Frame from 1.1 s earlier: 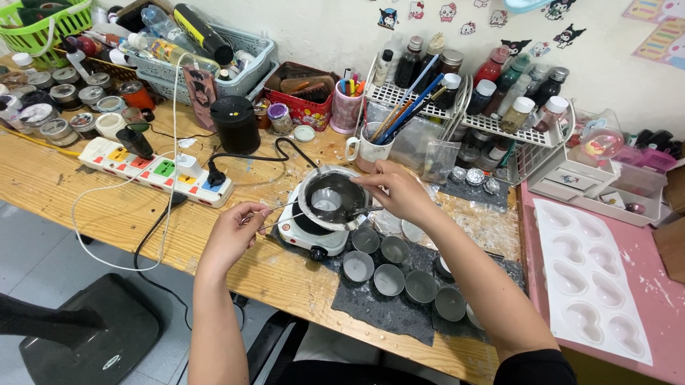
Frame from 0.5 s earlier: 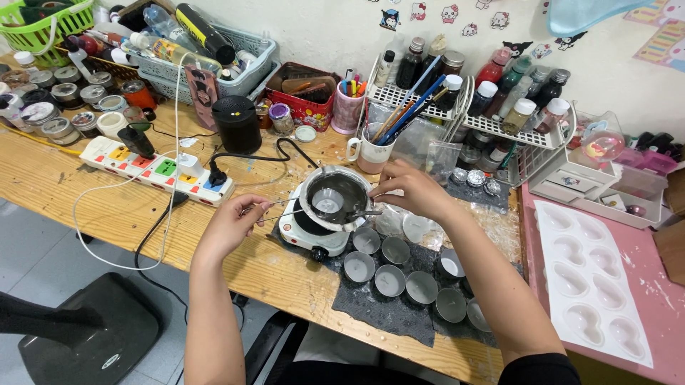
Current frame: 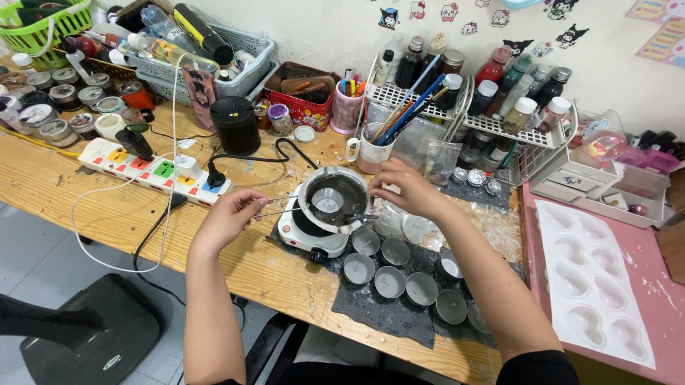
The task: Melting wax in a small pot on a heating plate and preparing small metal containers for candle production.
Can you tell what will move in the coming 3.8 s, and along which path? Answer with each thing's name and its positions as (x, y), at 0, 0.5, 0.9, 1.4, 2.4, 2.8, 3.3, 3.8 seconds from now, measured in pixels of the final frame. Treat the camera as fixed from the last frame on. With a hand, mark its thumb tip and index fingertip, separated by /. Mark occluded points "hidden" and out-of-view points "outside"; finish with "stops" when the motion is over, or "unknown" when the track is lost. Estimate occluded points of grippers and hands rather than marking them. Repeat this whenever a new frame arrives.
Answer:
metal spoon: (355, 217) (355, 217) (355, 217) (355, 217) (351, 183) (354, 171) (355, 175) (361, 174)
left hand: (266, 201)/(269, 204) (267, 223)/(272, 219) (272, 230)/(275, 225) (271, 229)/(275, 226) (309, 243)/(338, 258) (291, 240)/(309, 255) stops
right hand: (371, 198)/(369, 192) (374, 171)/(370, 171) (370, 191)/(370, 182) (368, 178)/(366, 176) (369, 188)/(361, 179) (380, 178)/(365, 170) (382, 185)/(369, 177) (389, 184)/(377, 172)

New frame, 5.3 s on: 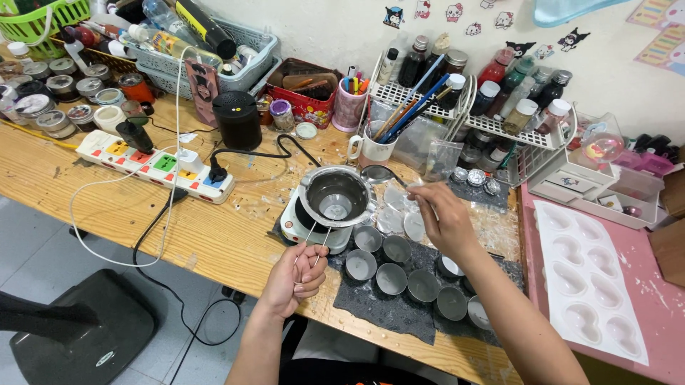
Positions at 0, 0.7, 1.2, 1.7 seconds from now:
metal spoon: (392, 176) (381, 170) (349, 163) (338, 164)
left hand: (304, 240)/(324, 256) (332, 248)/(356, 261) (343, 247)/(370, 254) (343, 245)/(371, 252)
right hand: (416, 198)/(410, 190) (396, 189)/(393, 178) (360, 186)/(358, 174) (356, 190)/(352, 176)

